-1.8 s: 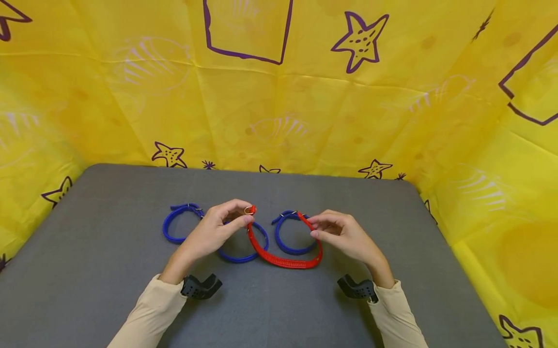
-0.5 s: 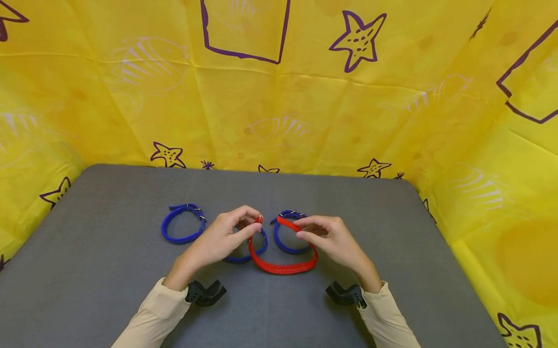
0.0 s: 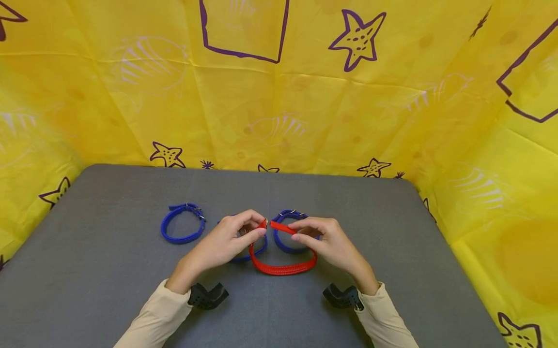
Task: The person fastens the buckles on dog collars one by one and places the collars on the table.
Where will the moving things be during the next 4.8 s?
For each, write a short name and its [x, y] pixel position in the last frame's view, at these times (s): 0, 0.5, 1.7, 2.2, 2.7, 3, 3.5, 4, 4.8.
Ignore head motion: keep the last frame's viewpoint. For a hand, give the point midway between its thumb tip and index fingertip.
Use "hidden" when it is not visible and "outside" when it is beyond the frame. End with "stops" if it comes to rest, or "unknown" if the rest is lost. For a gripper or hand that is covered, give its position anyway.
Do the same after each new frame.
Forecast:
left hand: [263, 232] [265, 237] [271, 246] [273, 246] [268, 239] [269, 239] [273, 241] [268, 236] [256, 230]
right hand: [287, 236] [285, 238] [281, 243] [281, 245] [284, 244] [285, 245] [281, 246] [282, 243] [284, 243]

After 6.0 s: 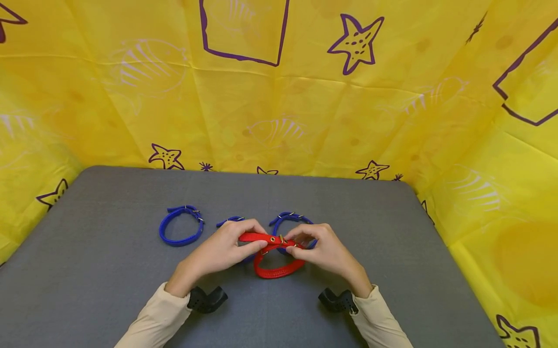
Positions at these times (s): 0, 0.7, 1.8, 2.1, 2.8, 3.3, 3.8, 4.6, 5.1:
left hand: [264, 246] [260, 253] [262, 248] [266, 250] [267, 253] [273, 250] [276, 251] [275, 246] [275, 245]

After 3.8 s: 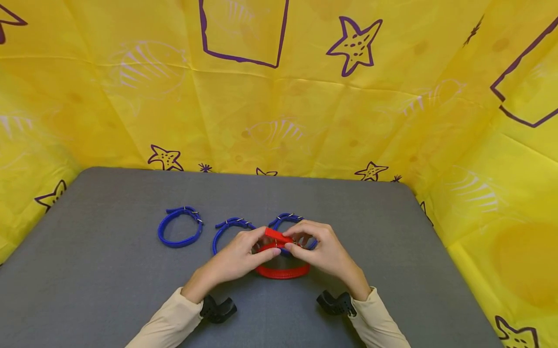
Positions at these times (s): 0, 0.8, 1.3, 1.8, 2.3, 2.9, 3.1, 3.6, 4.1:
red dog collar: [282, 256] [273, 259] [271, 262] [270, 258] [268, 250] [275, 246] [278, 248] [269, 229] [261, 205]
left hand: [276, 252] [274, 247] [275, 246] [273, 244] [269, 234] [265, 233] [262, 236] [249, 218] [241, 194]
right hand: [281, 245] [282, 241] [286, 244] [284, 246] [277, 243] [284, 234] [283, 235] [286, 226] [281, 207]

